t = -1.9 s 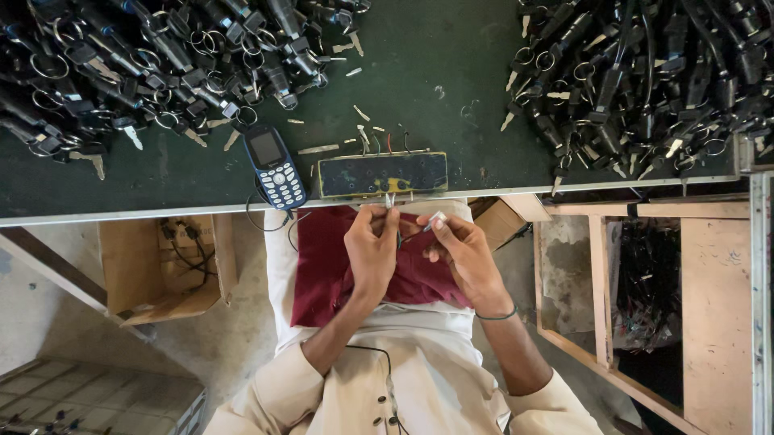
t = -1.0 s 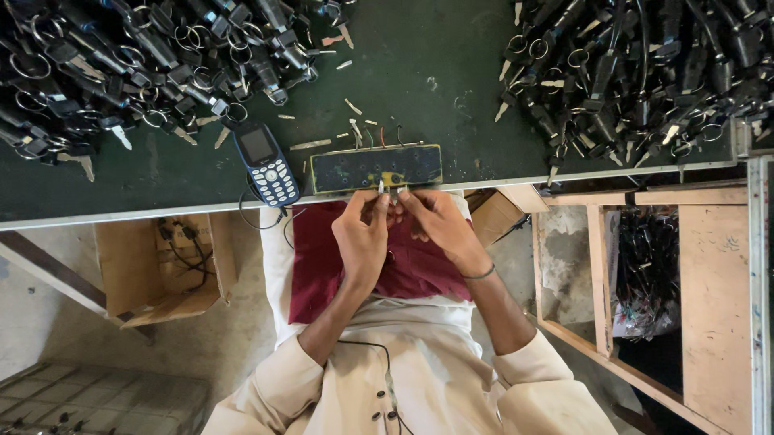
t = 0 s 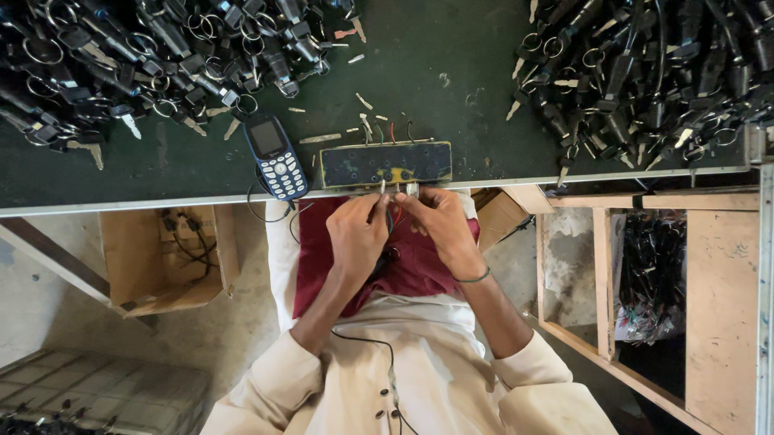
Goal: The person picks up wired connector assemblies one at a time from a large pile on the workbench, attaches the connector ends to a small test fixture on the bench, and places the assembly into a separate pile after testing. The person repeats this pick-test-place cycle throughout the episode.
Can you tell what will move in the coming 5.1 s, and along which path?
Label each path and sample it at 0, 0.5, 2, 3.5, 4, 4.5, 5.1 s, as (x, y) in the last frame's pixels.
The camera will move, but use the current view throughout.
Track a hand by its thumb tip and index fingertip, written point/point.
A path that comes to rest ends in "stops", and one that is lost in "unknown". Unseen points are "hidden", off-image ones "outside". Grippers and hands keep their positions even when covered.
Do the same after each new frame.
black wired ignition switch with keys: (388, 249) (380, 252) (378, 245) (408, 249) (407, 244) (450, 364) outside
left hand: (385, 197)/(382, 199) (371, 204)/(367, 207) (373, 189)/(377, 200) (431, 271)/(427, 242) (420, 266)/(420, 231) (440, 385)/(461, 354) outside
right hand: (401, 197)/(403, 211) (403, 196)/(399, 206) (394, 272)/(385, 255) (464, 212)/(458, 187) (420, 232)/(413, 216) (603, 201)/(567, 148) (709, 52)/(689, 59)

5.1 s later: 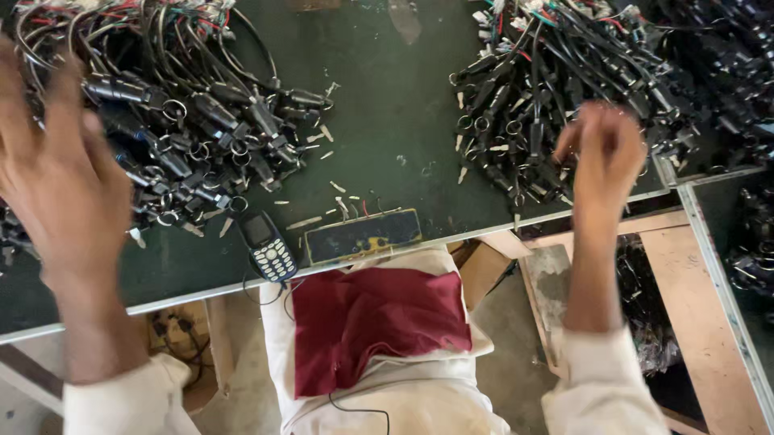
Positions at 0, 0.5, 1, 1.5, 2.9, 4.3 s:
black wired ignition switch with keys: hidden (549, 105) (388, 280) (388, 285) (380, 306) (385, 315)
left hand: (99, 149)/(84, 91) (351, 283)/(356, 250) (384, 264)/(394, 264) (387, 272)/(387, 255) (393, 294)/(392, 289) (393, 302)/(394, 301)
right hand: (590, 116)/(579, 122) (560, 94)/(543, 98) (423, 254)/(403, 246) (414, 256)/(403, 254) (399, 275)/(384, 276) (401, 287)/(393, 285)

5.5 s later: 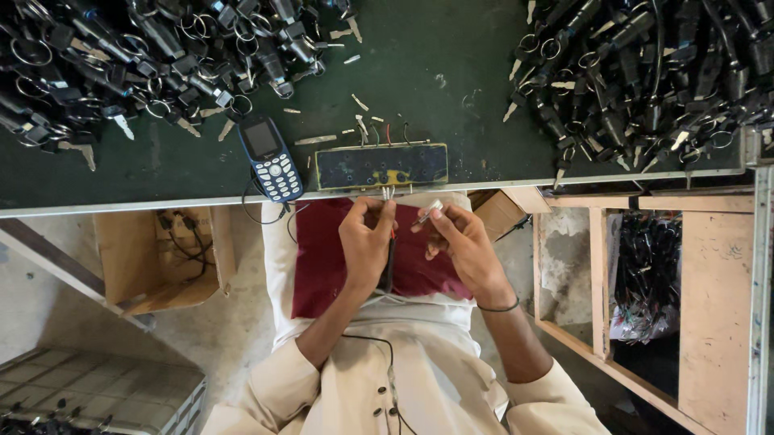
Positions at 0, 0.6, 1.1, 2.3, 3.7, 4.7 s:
black wired ignition switch with keys: (389, 256) (396, 252) (394, 253) (394, 253) (426, 262) (403, 247)
left hand: (391, 204)/(388, 214) (393, 195)/(390, 208) (384, 195)/(382, 199) (369, 207)/(368, 211) (400, 272)/(407, 247) (430, 261)/(422, 238)
right hand: (437, 212)/(422, 218) (411, 196)/(411, 216) (408, 197)/(403, 213) (398, 199)/(395, 205) (438, 269)/(433, 257) (457, 217)/(467, 192)

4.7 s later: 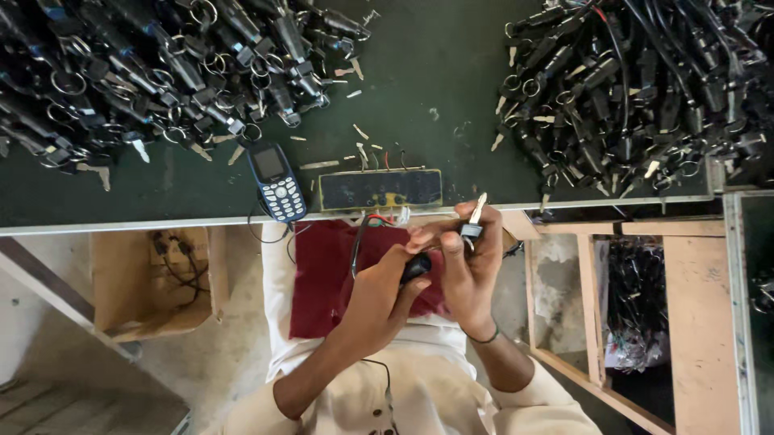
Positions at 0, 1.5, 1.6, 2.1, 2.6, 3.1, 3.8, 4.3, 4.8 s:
black wired ignition switch with keys: (402, 262) (363, 85) outside outside outside outside hidden hidden hidden
black wired ignition switch with keys: hidden hidden hidden (716, 48) (689, 105) (401, 256) (393, 275) (396, 275) (401, 273)
left hand: (427, 278)/(418, 256) (372, 120)/(390, 94) (302, 29)/(318, 4) (344, 187)/(365, 168) (388, 245)/(389, 209) (396, 236)/(418, 252) (401, 246)/(408, 256) (399, 250)/(399, 259) (401, 255)/(398, 268)
right hand: (451, 235)/(460, 212) (637, 185)/(663, 148) (630, 165)/(648, 129) (700, 45)/(726, 25) (721, 104)/(698, 100) (423, 236)/(410, 226) (404, 229)/(395, 228) (402, 244)/(402, 243) (401, 243)/(399, 246)

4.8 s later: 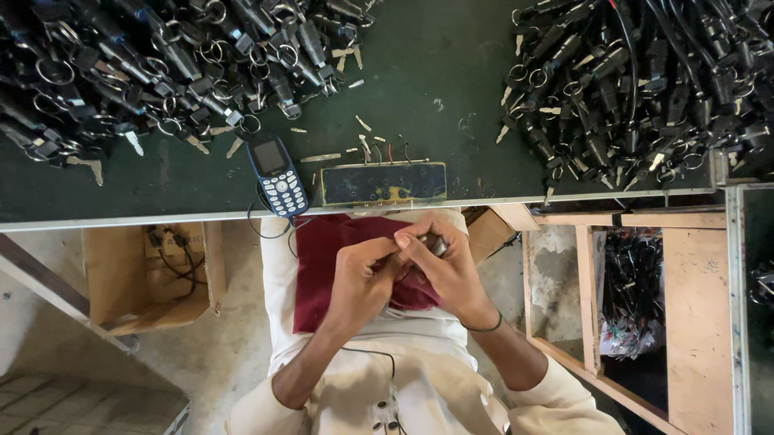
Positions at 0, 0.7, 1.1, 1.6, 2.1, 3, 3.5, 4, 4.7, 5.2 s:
black wired ignition switch with keys: (405, 268) (399, 271) (405, 276) (398, 276) (393, 274) stops
left hand: (405, 250)/(401, 263) (405, 257)/(404, 257) (411, 263)/(411, 265) (395, 229)/(398, 237) (394, 219)/(389, 231) (390, 216)/(392, 223) (378, 226)/(380, 232) (374, 217)/(375, 222) (378, 220)/(373, 228) (379, 222)/(373, 230)
right hand: (404, 238)/(402, 241) (420, 245)/(420, 251) (421, 252)/(421, 253) (444, 236)/(429, 227) (436, 225)/(421, 237) (406, 211)/(399, 230) (391, 219)/(385, 221) stops

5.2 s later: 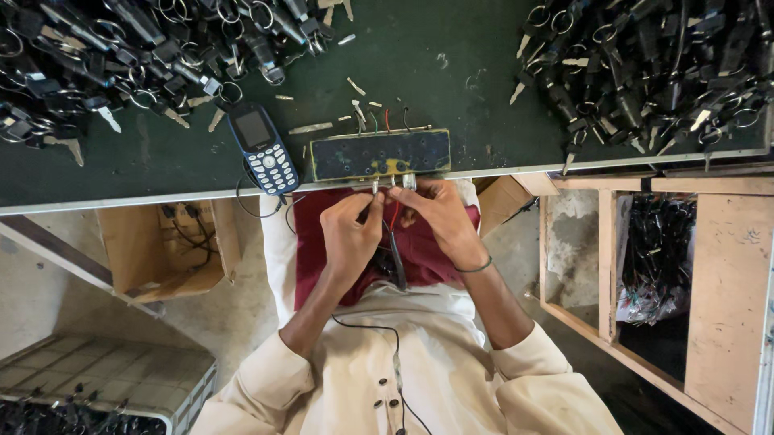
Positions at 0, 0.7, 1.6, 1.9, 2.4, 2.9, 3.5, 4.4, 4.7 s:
black wired ignition switch with keys: (393, 251) (385, 249) (385, 247) (386, 252) (409, 265) (407, 239) (402, 236) (407, 228) (413, 231)
left hand: (380, 195)/(375, 204) (373, 187)/(369, 200) (369, 183)/(369, 197) (374, 184)/(373, 194) (371, 183)/(380, 190) (406, 267)/(430, 223) (428, 262)/(416, 248) (419, 246)/(416, 218) (420, 251)/(420, 228)
right hand: (398, 191)/(391, 193) (397, 191)/(391, 195) (412, 201)/(405, 206) (399, 268)/(372, 258) (448, 271)/(437, 245) (438, 252)/(434, 232) (460, 252)/(460, 244) (465, 196)/(467, 188) (438, 223)/(440, 215)

